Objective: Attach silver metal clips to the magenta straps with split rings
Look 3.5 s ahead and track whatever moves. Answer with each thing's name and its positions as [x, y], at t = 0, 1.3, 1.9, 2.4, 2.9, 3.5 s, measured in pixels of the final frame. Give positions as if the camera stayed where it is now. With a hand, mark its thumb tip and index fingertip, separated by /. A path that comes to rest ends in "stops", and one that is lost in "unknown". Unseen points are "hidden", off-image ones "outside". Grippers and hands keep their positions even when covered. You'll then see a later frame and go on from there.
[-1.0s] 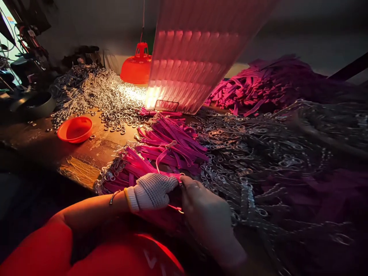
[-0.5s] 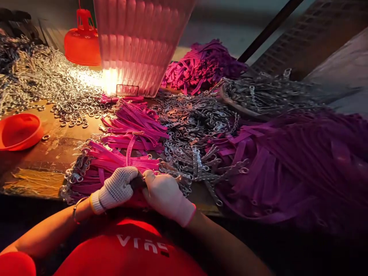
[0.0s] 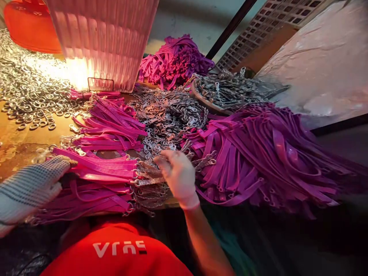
handful of metal split rings: hidden [97, 191] [103, 195] [127, 161] hidden hidden
magenta strap: hidden hidden hidden hidden [116, 139] [99, 150]
silver metal clip: hidden [118, 174] [121, 188] [141, 164] [152, 161] [140, 164]
right hand: [153, 160]/[158, 156] [116, 179]/[113, 169] [122, 186]/[122, 194] [138, 169]/[137, 168] [154, 162]/[149, 156] [124, 173]/[118, 165]

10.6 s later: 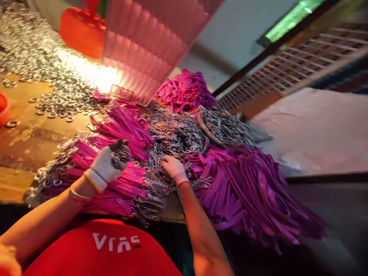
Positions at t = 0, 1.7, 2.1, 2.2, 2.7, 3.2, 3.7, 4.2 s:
handful of metal split rings: [120, 156] hidden [114, 161] [115, 161] [117, 167] [119, 175] [125, 172] [121, 161]
silver metal clip: hidden [129, 156] [132, 157] [119, 167] [128, 158] [135, 162] [136, 164] [156, 143]
right hand: [161, 162]/[160, 164] [126, 157]/[124, 152] [125, 160]/[125, 155] [116, 167]/[114, 161] [123, 161]/[120, 155] [135, 163]/[128, 157] [137, 165]/[137, 170] [155, 144]/[153, 151]

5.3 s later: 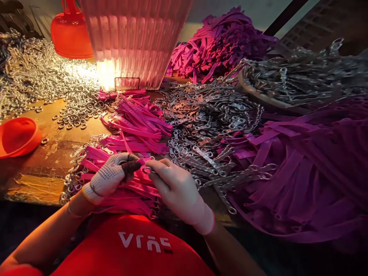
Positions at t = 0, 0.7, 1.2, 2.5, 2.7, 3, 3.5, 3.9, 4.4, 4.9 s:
handful of metal split rings: hidden hidden hidden hidden hidden [146, 181] [138, 185] [130, 189] [133, 190] hidden
magenta strap: [127, 146] [127, 155] [128, 154] [106, 160] [128, 162] [128, 162] [128, 162] hidden hidden hidden
silver metal clip: [149, 170] [168, 172] [169, 171] [165, 167] [172, 171] hidden hidden hidden hidden hidden
silver metal clip: hidden hidden hidden hidden hidden hidden [151, 172] [158, 174] [151, 185] [163, 175]
left hand: [142, 162]/[139, 170] [141, 183]/[134, 190] [141, 181]/[140, 190] unknown
right hand: [150, 172]/[143, 164] [144, 177]/[141, 172] [146, 187]/[143, 169] [130, 181]/[140, 166] [163, 176]/[172, 171] [199, 150]/[202, 149] [149, 171]/[142, 168] [153, 179]/[149, 164] [150, 185]/[151, 183] [161, 176]/[158, 168]

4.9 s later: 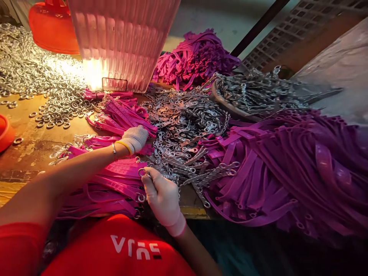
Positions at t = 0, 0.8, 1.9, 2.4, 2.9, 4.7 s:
handful of metal split rings: hidden hidden hidden [118, 180] [115, 188] hidden
magenta strap: [115, 141] [124, 147] [111, 160] [111, 160] [111, 160] hidden
silver metal clip: [147, 175] [170, 179] [159, 172] hidden hidden hidden
silver metal clip: hidden hidden hidden [163, 156] [135, 172] [161, 152]
left hand: [147, 140]/[147, 139] [130, 180]/[127, 184] [87, 169]/[92, 153] [128, 170]/[134, 170] [126, 177]/[130, 174] [143, 145]/[143, 146]
right hand: [146, 176]/[143, 169] [137, 175]/[131, 167] [159, 170]/[160, 168] [165, 158]/[163, 158] [131, 176]/[122, 165] [161, 155]/[156, 151]

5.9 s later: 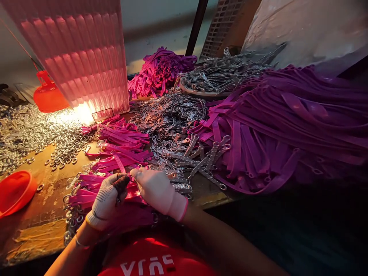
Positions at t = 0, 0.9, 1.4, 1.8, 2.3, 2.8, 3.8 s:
handful of metal split rings: hidden hidden hidden hidden [126, 194] [120, 193] [129, 205]
magenta strap: [119, 163] [119, 164] [121, 180] [120, 178] [120, 178] hidden hidden
silver metal clip: [179, 186] [181, 187] [175, 187] [165, 175] hidden hidden hidden
silver metal clip: hidden hidden hidden hidden [164, 154] [140, 178] [146, 191]
left hand: [128, 176]/[126, 185] [130, 180]/[129, 192] [119, 189]/[118, 187] unknown
right hand: [137, 178]/[132, 176] [137, 184]/[132, 174] [135, 188]/[136, 184] [169, 161]/[169, 158] [164, 154]/[160, 151] [138, 182]/[131, 169] [145, 188]/[143, 186]

